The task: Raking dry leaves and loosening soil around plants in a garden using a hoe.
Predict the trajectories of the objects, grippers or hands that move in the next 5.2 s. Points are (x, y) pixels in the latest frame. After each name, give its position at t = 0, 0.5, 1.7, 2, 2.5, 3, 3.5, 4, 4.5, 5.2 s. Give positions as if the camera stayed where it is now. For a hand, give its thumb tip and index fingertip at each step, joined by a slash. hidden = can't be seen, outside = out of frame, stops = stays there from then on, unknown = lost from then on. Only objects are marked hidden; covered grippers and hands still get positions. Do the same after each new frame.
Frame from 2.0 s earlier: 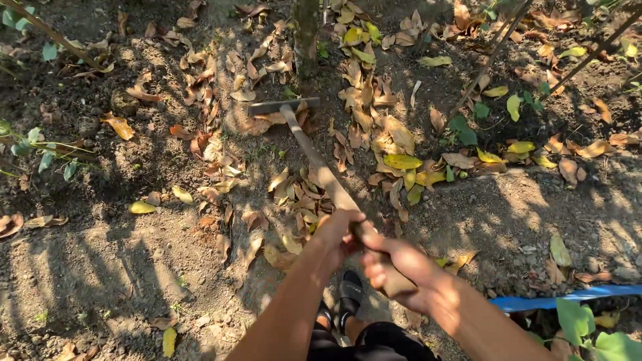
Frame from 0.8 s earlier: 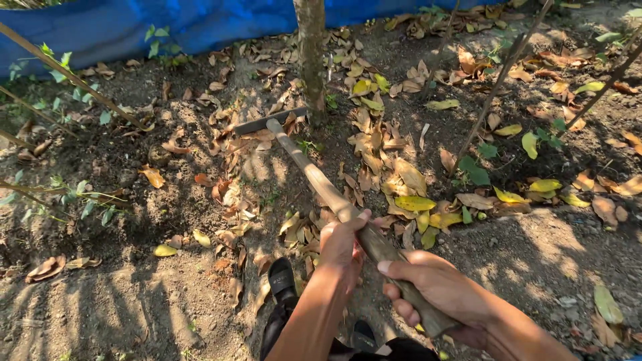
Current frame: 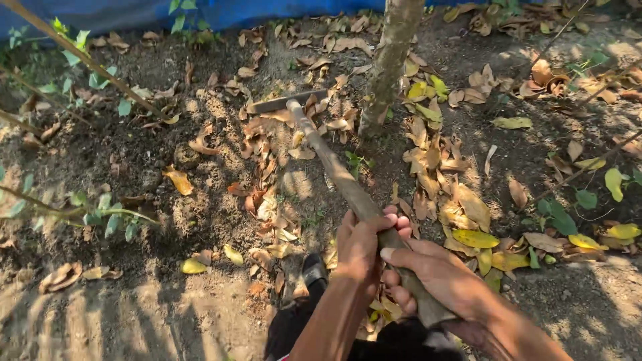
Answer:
wooden-handled hoe with metal rake head: (343, 180) (290, 93) outside outside outside (282, 6) (280, 4) outside outside outside
left hand: (389, 216)/(384, 208) (322, 119)/(328, 119) outside outside (293, 20)/(295, 24) (301, 32)/(304, 36) (301, 26)/(304, 32) outside/(304, 1) outside/(311, 5) outside
right hand: (386, 247)/(388, 259) (310, 133)/(311, 143) outside outside (288, 13)/(288, 19) (297, 24)/(300, 30) (294, 25)/(296, 34) outside (323, 11)/(318, 16) outside/(309, 0)

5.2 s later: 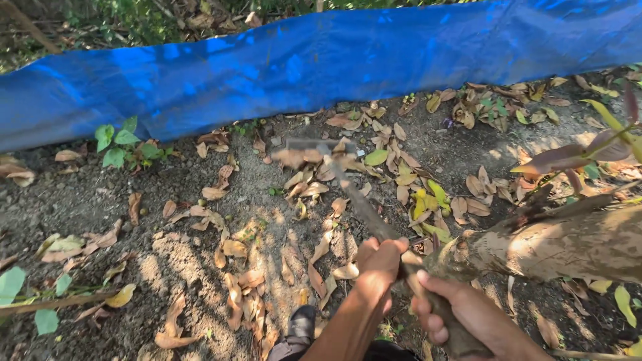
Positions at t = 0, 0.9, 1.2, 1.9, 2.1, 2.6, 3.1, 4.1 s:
wooden-handled hoe with metal rake head: (369, 216) (351, 189) (354, 189) (350, 250) (352, 266) (374, 190) (369, 180) (381, 177)
left hand: (402, 238)/(403, 243) (352, 205)/(347, 208) (349, 212)/(347, 216) (374, 287)/(385, 297) (383, 304)/(390, 311) (404, 226)/(405, 237) (385, 219)/(390, 237) (388, 202)/(388, 212)
right hand: (419, 276)/(420, 298) (380, 212)/(375, 221) (384, 211)/(379, 221) (411, 349)/outside outside (415, 260)/(410, 270) (387, 208)/(382, 216) (392, 235)/(386, 248)

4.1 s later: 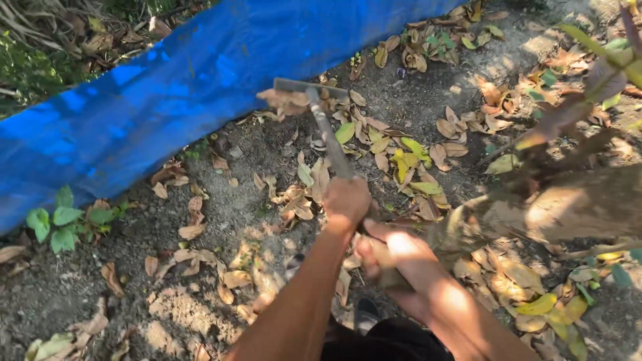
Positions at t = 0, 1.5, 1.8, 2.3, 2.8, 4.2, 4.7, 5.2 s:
wooden-handled hoe with metal rake head: (339, 162) (310, 186) (337, 220) (349, 260) (339, 261) (286, 233) (319, 293) (298, 267)
left hand: (357, 184)/(361, 194) (330, 200)/(327, 199) (360, 253)/(360, 257) (372, 289)/(375, 292) (364, 281)/(365, 285) (311, 247)/(316, 251) (346, 321)/(351, 325) (324, 267)/(328, 271)
right hand: (368, 226)/(365, 242) (337, 259)/(340, 274) (374, 304)/(376, 320) unknown

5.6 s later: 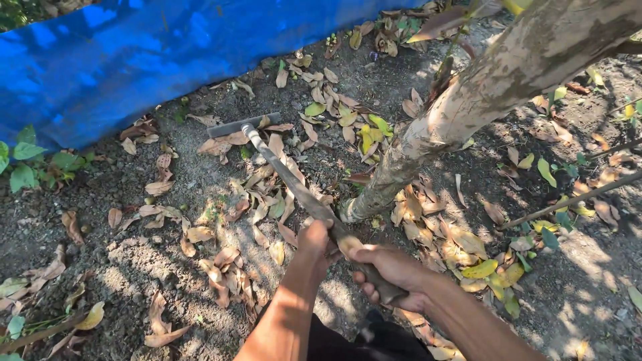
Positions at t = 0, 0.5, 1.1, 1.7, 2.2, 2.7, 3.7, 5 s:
wooden-handled hoe with metal rake head: (308, 201) (369, 256) (420, 321) (415, 350) (371, 334) (355, 335) outside outside
left hand: (328, 222)/(333, 224) (385, 273)/(387, 271) (437, 317)/(434, 319) (457, 359)/(459, 360) (396, 322)/(398, 322) (371, 336)/(379, 339) outside (439, 357)/(446, 360)
right hand: (354, 253)/(355, 262) (483, 354)/outside outside outside outside outside outside outside

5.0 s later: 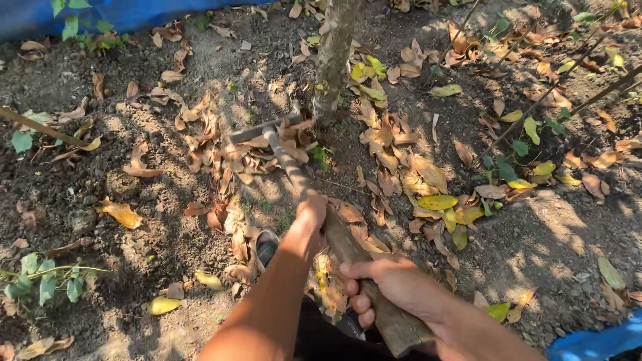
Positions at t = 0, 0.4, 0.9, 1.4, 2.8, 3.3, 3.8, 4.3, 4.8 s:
wooden-handled hoe with metal rake head: (306, 191) (316, 191) (264, 150) (269, 199) (319, 262) (358, 326) (342, 283) (347, 341) outside
left hand: (322, 193)/(328, 201) (336, 202)/(340, 204) (286, 168)/(289, 169) (292, 209)/(294, 210) (336, 259)/(338, 261) (391, 332)/(386, 327) (357, 274)/(357, 277) (363, 326)/(364, 324) (374, 356)/(373, 354)
right hand: (345, 263)/(352, 274) (368, 282)/(382, 291) (285, 199)/(287, 204) (295, 274)/(304, 288) (378, 356)/outside outside outside outside outside

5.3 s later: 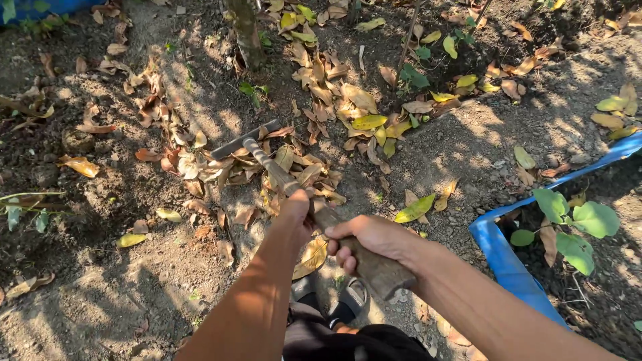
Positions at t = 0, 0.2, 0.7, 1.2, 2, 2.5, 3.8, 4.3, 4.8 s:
wooden-handled hoe with metal rake head: (292, 189) (288, 195) (331, 243) (391, 221) (326, 188) (363, 230) (369, 51) (379, 90) (399, 99)
left hand: (312, 193)/(316, 194) (313, 197)/(317, 200) (360, 248)/(362, 252) (411, 218)/(406, 223) (351, 194)/(349, 202) (400, 239)/(397, 243) (399, 75)/(405, 84) (402, 118)/(406, 128) (431, 128)/(434, 137)
right hand: (329, 234)/(335, 246) (337, 248)/(343, 260) (406, 303)/(416, 316) (493, 264)/(504, 277) (374, 223)/(361, 237) (464, 304)/(455, 309) (407, 85)/(395, 95) (418, 133)/(413, 138) (461, 145)/(469, 160)

